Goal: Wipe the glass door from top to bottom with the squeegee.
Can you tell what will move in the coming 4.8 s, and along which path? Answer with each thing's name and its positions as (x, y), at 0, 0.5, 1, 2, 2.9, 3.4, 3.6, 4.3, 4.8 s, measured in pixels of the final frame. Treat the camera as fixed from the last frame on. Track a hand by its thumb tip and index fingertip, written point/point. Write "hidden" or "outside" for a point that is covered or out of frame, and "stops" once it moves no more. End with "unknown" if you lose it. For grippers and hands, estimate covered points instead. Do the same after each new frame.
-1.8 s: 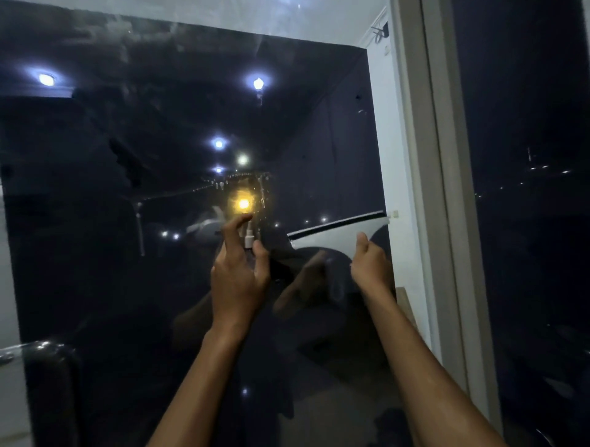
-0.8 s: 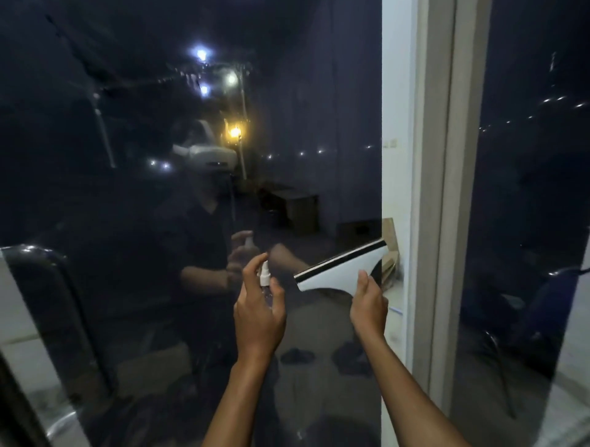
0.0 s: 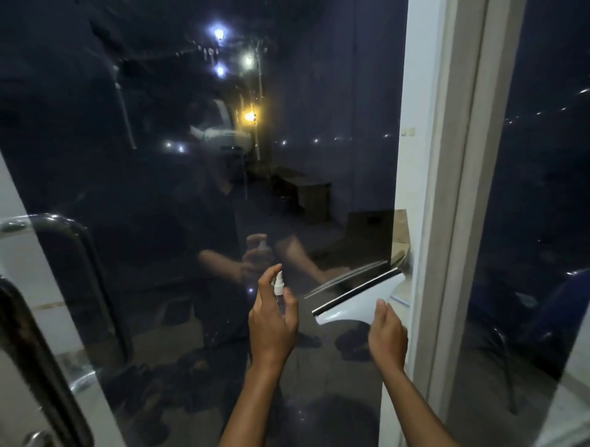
white squeegee with black blade: (361, 303) (290, 211) (196, 153) (162, 129) (261, 110) (260, 172) (263, 215) (273, 274) (289, 336)
small clear spray bottle with white nozzle: (279, 301) (167, 158) (79, 109) (65, 109) (139, 128) (156, 165) (165, 186) (195, 283) (211, 317)
left hand: (288, 287)/(280, 264) (169, 140)/(155, 109) (83, 91)/(56, 58) (70, 89)/(43, 53) (149, 113)/(132, 79) (166, 151)/(153, 122) (174, 174)/(162, 146) (206, 269)/(198, 246) (220, 304)/(213, 280)
right hand: (382, 301)/(372, 307) (301, 194)/(309, 220) (204, 122)/(232, 149) (156, 102)/(181, 114) (269, 86)/(291, 126) (276, 165)/(270, 196) (279, 210)/(267, 236) (283, 275)/(273, 295) (297, 334)/(289, 350)

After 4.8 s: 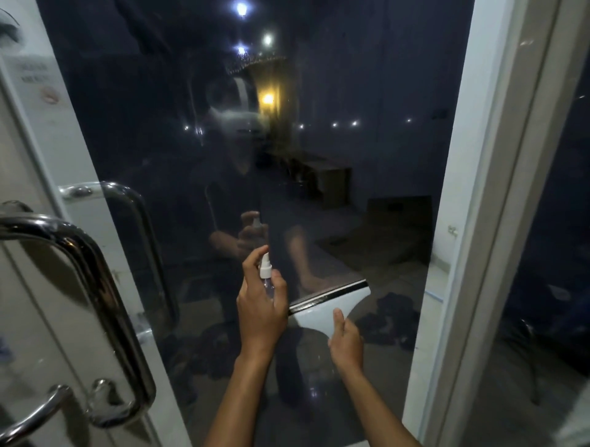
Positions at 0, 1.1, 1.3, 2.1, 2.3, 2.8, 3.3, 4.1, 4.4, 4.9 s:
white squeegee with black blade: (329, 311) (274, 206) (229, 178) (233, 153) (249, 140) (258, 140) (281, 156) (230, 175) (249, 178) (214, 158)
small clear spray bottle with white nozzle: (267, 284) (195, 162) (173, 152) (172, 144) (174, 144) (173, 145) (179, 168) (176, 174) (167, 178) (165, 174)
left hand: (276, 273)/(269, 249) (199, 144)/(182, 117) (178, 135)/(158, 107) (179, 128)/(164, 104) (182, 128)/(167, 103) (179, 128)/(162, 101) (186, 150)/(168, 123) (182, 156)/(164, 130) (174, 160)/(155, 132) (172, 158)/(153, 131)
right hand: (338, 308)/(328, 324) (279, 180)/(299, 201) (219, 153)/(250, 165) (231, 133)/(255, 138) (253, 115)/(273, 134) (259, 114)/(275, 135) (279, 134)/(295, 148) (225, 159)/(249, 165) (247, 161)/(269, 168) (212, 136)/(242, 146)

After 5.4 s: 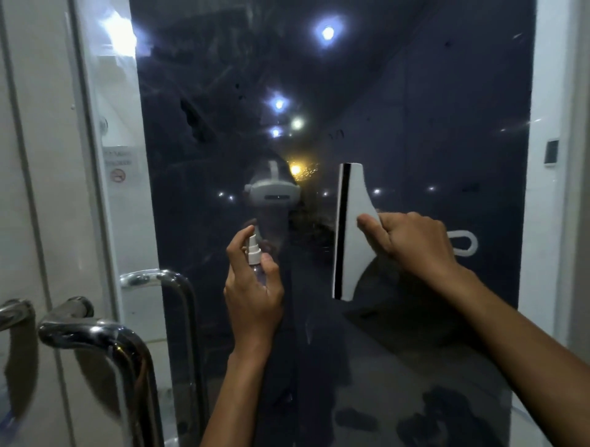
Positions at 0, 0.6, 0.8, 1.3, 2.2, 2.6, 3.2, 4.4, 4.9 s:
white squeegee with black blade: (356, 233) (371, 306) (363, 298) (354, 353) outside outside (315, 415) outside outside
small clear spray bottle with white nozzle: (257, 270) (271, 295) (274, 307) (266, 362) (265, 444) outside outside outside outside
left hand: (266, 254)/(256, 228) (279, 281)/(269, 255) (281, 295)/(271, 268) (277, 346)/(266, 319) (274, 423)/(263, 393) (253, 437)/(243, 409) (256, 434)/(245, 401) outside outside
right hand: (367, 216)/(384, 242) (390, 305)/(374, 336) (383, 294)/(363, 326) (373, 355)/(350, 372) outside outside (313, 418)/(326, 404) outside outside

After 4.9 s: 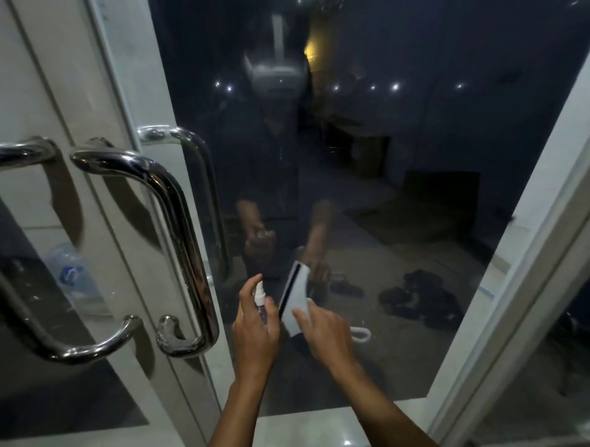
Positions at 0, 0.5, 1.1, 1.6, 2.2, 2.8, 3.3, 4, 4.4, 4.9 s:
white squeegee with black blade: (295, 300) (338, 296) (352, 295) (390, 322) (399, 347) (350, 285) (269, 229) (360, 235) (361, 293) (334, 280)
small clear spray bottle with white nozzle: (262, 311) (257, 305) (280, 304) (325, 303) (340, 306) (280, 253) (247, 245) (262, 251) (265, 274) (257, 291)
left hand: (268, 297)/(261, 277) (264, 293)/(256, 272) (287, 294)/(282, 271) (332, 292)/(326, 271) (343, 297)/(341, 275) (284, 237)/(271, 216) (254, 230)/(239, 206) (269, 235)/(258, 214) (272, 260)/(264, 238) (264, 276)/(255, 254)
right hand: (295, 307)/(303, 302) (334, 298)/(343, 287) (357, 296)/(365, 295) (402, 322)/(397, 328) (412, 345)/(408, 354) (355, 277)/(359, 273) (272, 224)/(286, 218) (364, 225)/(369, 235) (374, 285)/(364, 300) (346, 282)/(332, 294)

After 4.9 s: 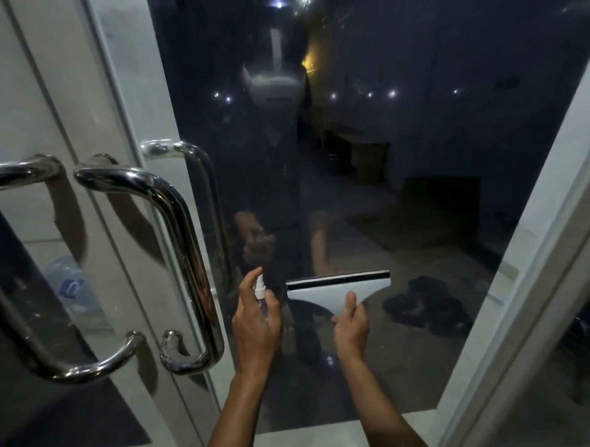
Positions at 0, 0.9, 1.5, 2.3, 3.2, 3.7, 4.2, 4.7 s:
white squeegee with black blade: (340, 291) (326, 320) (343, 341) (305, 181) (325, 152) (343, 175) (317, 175) (297, 108)
small clear spray bottle with white nozzle: (263, 305) (258, 309) (261, 303) (220, 197) (225, 179) (221, 175) (217, 178) (205, 150)
left hand: (270, 290)/(260, 266) (265, 296)/(257, 274) (270, 291)/(262, 268) (227, 178)/(211, 148) (233, 163)/(224, 137) (229, 157)/(218, 132) (226, 160)/(214, 138) (211, 131)/(198, 107)
right hand: (352, 293)/(338, 305) (339, 322)/(331, 325) (354, 342)/(351, 351) (299, 170)/(319, 174) (326, 133)/(334, 144) (361, 165)/(346, 195) (335, 167)/(315, 195) (315, 95)/(301, 131)

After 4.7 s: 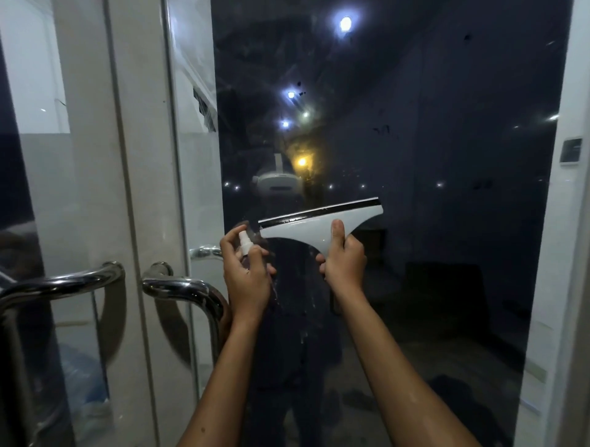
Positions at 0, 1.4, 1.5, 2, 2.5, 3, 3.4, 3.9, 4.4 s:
white squeegee with black blade: (324, 227) (336, 259) (336, 260) (321, 213) (288, 195) (309, 187) (352, 191) (345, 223) (322, 305)
small clear spray bottle with white nozzle: (248, 260) (254, 272) (253, 271) (252, 268) (226, 214) (213, 209) (237, 208) (254, 221) (258, 283)
left hand: (254, 245)/(246, 227) (262, 257)/(257, 237) (261, 257)/(256, 237) (258, 254)/(253, 235) (236, 201)/(231, 181) (219, 193)/(213, 173) (245, 194)/(241, 174) (265, 205)/(263, 185) (269, 264)/(264, 243)
right hand: (339, 219)/(326, 244) (347, 251)/(340, 273) (345, 250)/(339, 272) (326, 195)/(329, 224) (299, 183)/(312, 188) (307, 167)/(331, 188) (349, 170)/(369, 190) (360, 214)/(350, 237) (331, 310)/(315, 325)

